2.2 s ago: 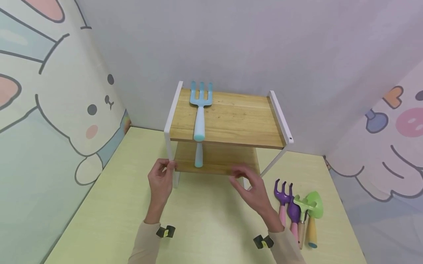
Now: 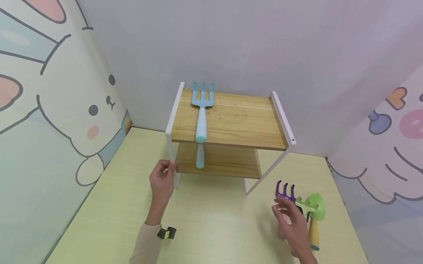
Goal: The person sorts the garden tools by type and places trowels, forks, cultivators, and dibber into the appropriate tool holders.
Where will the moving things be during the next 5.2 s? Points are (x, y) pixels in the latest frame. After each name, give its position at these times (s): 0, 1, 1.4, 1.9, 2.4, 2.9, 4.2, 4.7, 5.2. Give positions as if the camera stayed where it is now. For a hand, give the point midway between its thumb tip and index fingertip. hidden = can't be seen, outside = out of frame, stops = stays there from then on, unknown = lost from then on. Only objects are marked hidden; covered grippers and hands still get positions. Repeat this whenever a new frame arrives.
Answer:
purple garden fork with pink handle: (285, 198) (285, 198) (285, 198) (284, 206) (285, 206) (288, 207) (295, 205) (293, 207) (286, 201)
right hand: (277, 207) (285, 218) (287, 222) (285, 220) (285, 220) (287, 222) (294, 222) (293, 223) (289, 219)

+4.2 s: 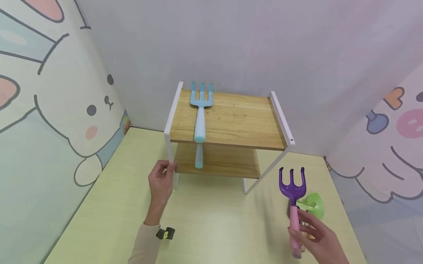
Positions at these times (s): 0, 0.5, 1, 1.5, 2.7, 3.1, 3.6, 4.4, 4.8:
purple garden fork with pink handle: (293, 205) (293, 206) (288, 203) (281, 193) (264, 159) (258, 147) (252, 133) (241, 117) (237, 115)
right hand: (292, 221) (292, 222) (288, 219) (284, 212) (271, 181) (264, 168) (258, 151) (245, 130) (241, 125)

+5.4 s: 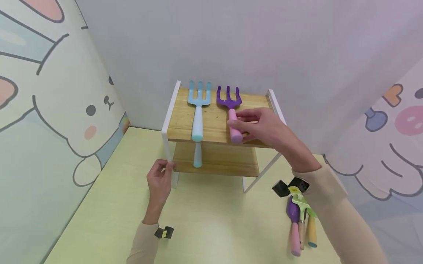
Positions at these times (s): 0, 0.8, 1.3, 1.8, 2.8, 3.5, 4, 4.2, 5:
right hand: (233, 119) (231, 119) (240, 125) (250, 133) (261, 160) (268, 176) (274, 186) (277, 190) (288, 206)

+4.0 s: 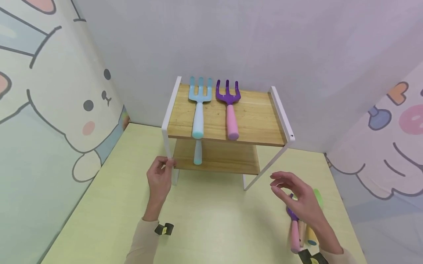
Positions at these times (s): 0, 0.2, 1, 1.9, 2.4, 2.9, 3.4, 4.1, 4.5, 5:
purple trowel with pink handle: (295, 221) (295, 221) (295, 221) (295, 221) (295, 221) (293, 220) (292, 218) (287, 217) (283, 215) (281, 214)
right hand: (276, 186) (279, 190) (289, 206) (298, 222) (297, 231) (295, 234) (298, 233) (295, 233) (290, 233) (287, 234)

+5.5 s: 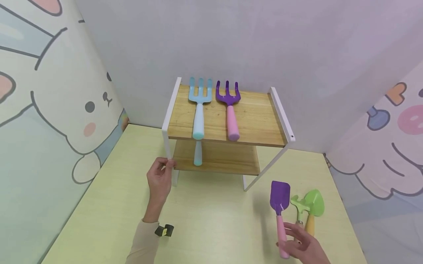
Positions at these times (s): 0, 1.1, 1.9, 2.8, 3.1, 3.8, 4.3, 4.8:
purple trowel with pink handle: (280, 216) (264, 208) (253, 193) (244, 173) (242, 167) (234, 155) (230, 150) (227, 147)
right hand: (282, 236) (268, 229) (255, 213) (245, 191) (242, 185) (235, 172) (229, 165) (226, 160)

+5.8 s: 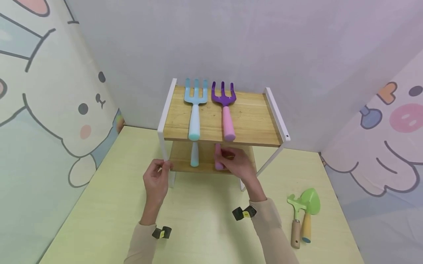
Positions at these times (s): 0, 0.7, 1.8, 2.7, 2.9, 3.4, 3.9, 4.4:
right hand: (216, 155) (219, 154) (233, 167) (252, 182) (257, 187) (271, 196) (279, 203) (286, 210)

